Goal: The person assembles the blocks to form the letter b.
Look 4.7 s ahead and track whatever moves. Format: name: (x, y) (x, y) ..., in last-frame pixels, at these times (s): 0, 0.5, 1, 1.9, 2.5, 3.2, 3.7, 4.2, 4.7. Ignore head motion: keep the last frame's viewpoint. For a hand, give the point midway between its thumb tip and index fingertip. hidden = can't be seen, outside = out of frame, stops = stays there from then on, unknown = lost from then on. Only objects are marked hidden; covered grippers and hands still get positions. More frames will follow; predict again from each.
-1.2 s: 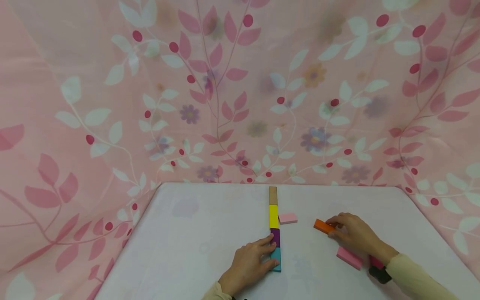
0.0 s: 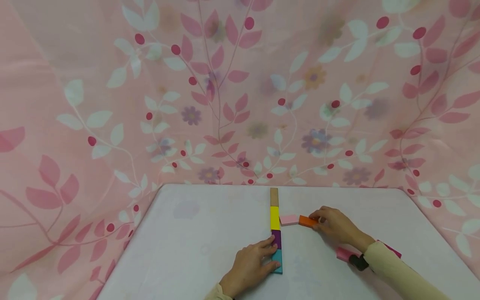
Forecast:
pink block: (344, 254) (344, 254) (344, 254) (344, 254) (347, 255) (343, 255) (336, 249) (330, 242) (325, 238)
right hand: (311, 225) (311, 225) (311, 225) (344, 252) (343, 256) (342, 255) (335, 251) (329, 244) (324, 242)

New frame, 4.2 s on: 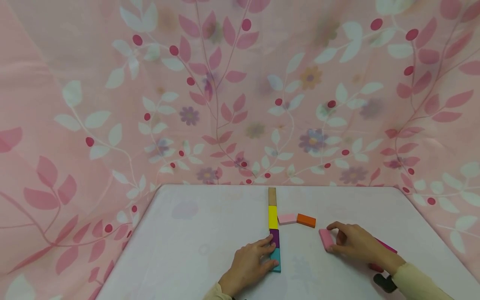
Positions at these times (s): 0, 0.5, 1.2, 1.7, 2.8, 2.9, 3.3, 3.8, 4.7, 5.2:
magenta block: (375, 268) (375, 268) (375, 268) (375, 268) (375, 258) (375, 258) (366, 262) (349, 263) (337, 263) (320, 261)
right hand: (326, 242) (321, 240) (322, 239) (322, 239) (370, 255) (370, 256) (361, 261) (344, 263) (337, 264) (319, 262)

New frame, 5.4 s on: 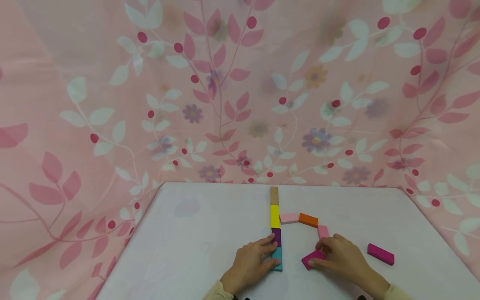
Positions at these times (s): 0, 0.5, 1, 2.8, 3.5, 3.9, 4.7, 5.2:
magenta block: (313, 259) (298, 258) (293, 258) stops
magenta block: (381, 254) (381, 254) (381, 254) (379, 252) (365, 255) (361, 255) (341, 255) (327, 256)
right hand: (312, 260) (297, 260) (293, 261) (380, 248) (363, 251) (359, 250) (339, 256) (325, 256)

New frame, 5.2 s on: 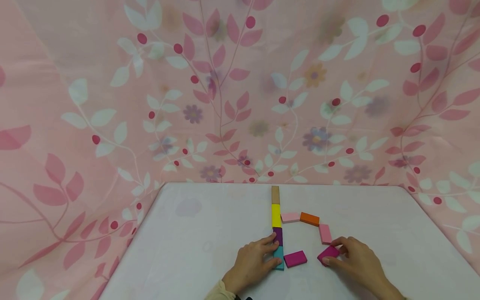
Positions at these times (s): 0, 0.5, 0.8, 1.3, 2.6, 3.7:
magenta block: (329, 255) (318, 253) stops
right hand: (326, 255) (317, 255) (314, 255) (305, 253) (321, 235) unknown

